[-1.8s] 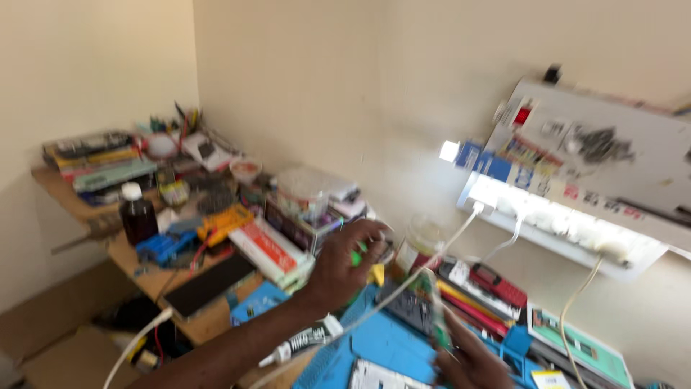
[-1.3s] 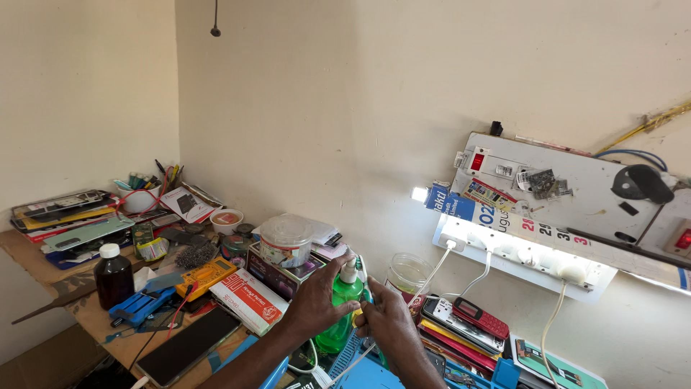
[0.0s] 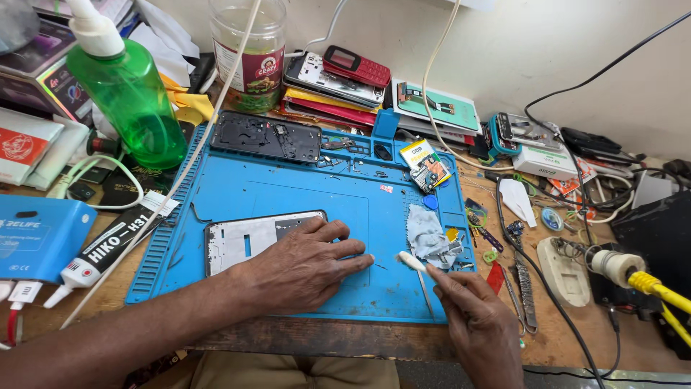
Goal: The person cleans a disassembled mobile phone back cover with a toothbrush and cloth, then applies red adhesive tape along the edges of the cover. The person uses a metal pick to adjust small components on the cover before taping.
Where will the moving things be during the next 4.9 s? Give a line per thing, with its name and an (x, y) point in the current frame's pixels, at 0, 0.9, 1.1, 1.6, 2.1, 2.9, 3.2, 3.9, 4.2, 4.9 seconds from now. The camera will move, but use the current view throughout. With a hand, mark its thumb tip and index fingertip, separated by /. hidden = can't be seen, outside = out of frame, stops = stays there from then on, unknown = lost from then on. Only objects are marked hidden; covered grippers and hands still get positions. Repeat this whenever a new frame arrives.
green and white toothbrush: (451, 287) (465, 302) (462, 306) (462, 302) (444, 304) (415, 276) (445, 280) (450, 270) (443, 286) (448, 286)
left hand: (339, 277)/(368, 257) (350, 276)/(371, 261) (346, 278)/(368, 258) (346, 276)/(369, 259) (347, 275)/(367, 257) (341, 269)/(373, 257) (342, 289)/(372, 270) stops
right hand: (439, 296)/(432, 265) (430, 301)/(415, 269) (429, 304)/(414, 276) (431, 299)/(415, 267) (427, 299)/(402, 262) (414, 276)/(403, 266) (423, 278)/(418, 263) (427, 271)/(420, 258) (424, 274)/(415, 260) (426, 279)/(416, 271)

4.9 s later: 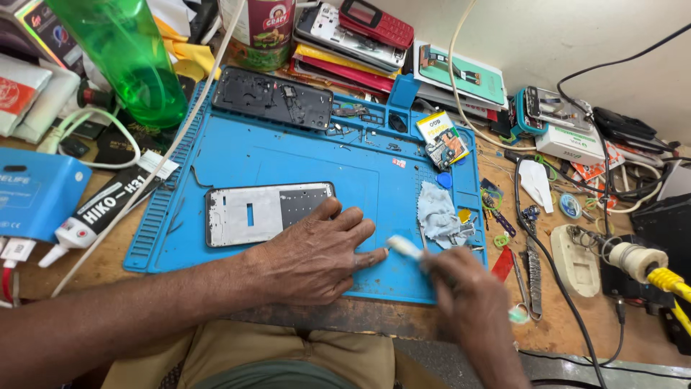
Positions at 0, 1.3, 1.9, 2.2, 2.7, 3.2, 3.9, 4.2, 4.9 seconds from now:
green and white toothbrush: (456, 279) (504, 267) stops
light blue cloth: (439, 215) (424, 249) (405, 242) (403, 236) (454, 237) (468, 231) stops
thin metal pick (tweezers): (424, 244) (424, 244) (424, 244) (424, 244) (424, 244) (433, 247) (447, 250) stops
left hand: (349, 275)/(381, 249) (353, 229)/(374, 219) (351, 225)/(375, 214) (349, 234)/(377, 226) (351, 261)/(366, 255) (351, 260)/(359, 249) (362, 278)/(378, 247) (355, 250)/(376, 235) (366, 252)/(372, 247)
right hand: (435, 269)/(426, 260) (442, 257)/(436, 237) (408, 297)/(392, 254) (409, 272)/(394, 240) (465, 248)/(470, 223) (441, 274)/(442, 240) (441, 254)/(435, 249) stops

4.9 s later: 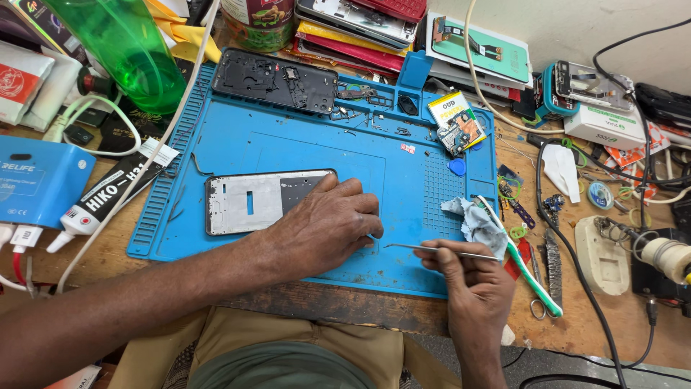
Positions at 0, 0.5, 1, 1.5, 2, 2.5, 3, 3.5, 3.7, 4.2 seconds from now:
thin metal pick (tweezers): (444, 251) (440, 251) (439, 251) (438, 252) (440, 254) (435, 254) (447, 255) (489, 271) hidden hidden
left hand: (366, 247)/(373, 242) (369, 254)/(374, 242) (372, 250)/(371, 244) (371, 242)/(362, 245) (369, 239)/(367, 236) (368, 241)/(365, 242) (367, 239)/(364, 234) (376, 243)/(372, 231) (384, 253)/(381, 239) (366, 234)/(381, 221)
right hand: (442, 251)/(436, 245) (438, 250)/(434, 243) (441, 251)/(435, 243) (435, 252)/(431, 247) (439, 254)/(437, 247) (432, 254)/(429, 247) (443, 254)/(442, 247) (485, 262)/(480, 253) (422, 263)/(423, 248) (411, 247)/(411, 239)

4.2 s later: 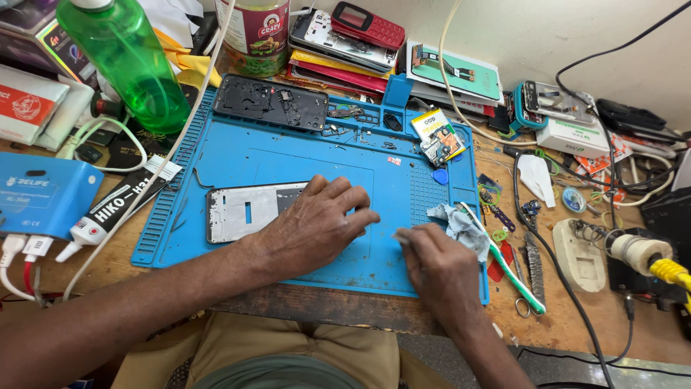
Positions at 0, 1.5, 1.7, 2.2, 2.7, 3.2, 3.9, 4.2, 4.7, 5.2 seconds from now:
tiny thin black strip: hidden hidden hidden hidden (388, 242) (384, 230) (382, 228) (379, 230) stops
left hand: (359, 231)/(373, 219) (353, 216)/(373, 201) (337, 188)/(358, 171) (293, 194)/(303, 162) (380, 248)/(371, 239) (378, 229)/(367, 238) (373, 231)/(364, 242) (372, 224)/(367, 245) (369, 229)/(365, 241) (366, 228)/(361, 239)
right hand: (403, 242)/(402, 235) (436, 236)/(434, 220) (392, 261)/(392, 237) (403, 249)/(402, 231) (398, 247)/(394, 240) (406, 230)/(393, 228) (396, 229)/(390, 232) (389, 235)/(391, 237) stops

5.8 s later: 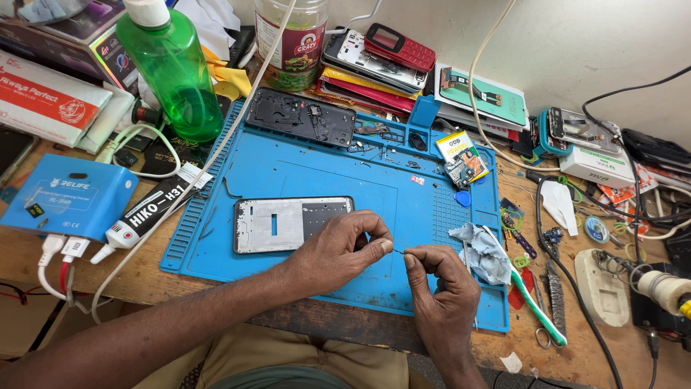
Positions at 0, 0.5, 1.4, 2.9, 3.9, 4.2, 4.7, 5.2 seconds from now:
silver and black phone frame: (294, 225) (307, 219) (329, 222) (317, 189) stops
tiny thin black strip: (398, 252) (407, 249) (392, 224) (385, 211) (382, 212) (381, 212) (381, 215) (383, 220)
left hand: (391, 247)/(383, 254) (334, 256)/(345, 192) (377, 229)/(373, 218) (345, 251)/(368, 208) (346, 256)/(371, 224) (344, 255)/(375, 224) (348, 253)/(384, 234) (351, 253)/(382, 234)
right hand: (407, 258)/(409, 256) (416, 256)/(415, 255) (401, 222)/(399, 230) (385, 215)/(396, 215) (382, 215)/(392, 218) (383, 216)/(390, 217) (383, 216)/(386, 213) (388, 219)/(391, 217)

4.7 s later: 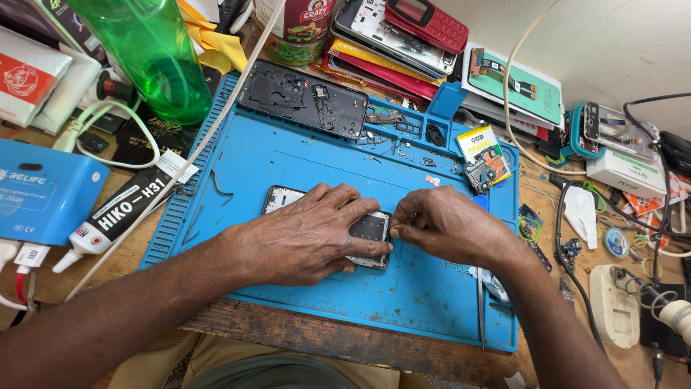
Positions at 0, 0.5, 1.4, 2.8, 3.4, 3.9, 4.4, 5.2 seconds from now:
silver and black phone frame: (326, 228) (328, 229) (330, 234) (330, 235) (335, 239) (331, 237) (324, 287) (335, 255)
left hand: (349, 276)/(392, 257) (353, 277)/(390, 259) (355, 281)/(390, 249) (352, 281)/(390, 253) (355, 286)/(385, 231) (356, 282)/(382, 228) (405, 274)/(394, 260) (335, 249)/(337, 218)
right hand: (392, 234)/(396, 228) (397, 237)/(400, 232) (470, 305)/(475, 292) (465, 305)/(471, 294) (413, 262)/(409, 242) (410, 255)/(403, 244) (410, 277)/(407, 277) (442, 270)/(440, 257)

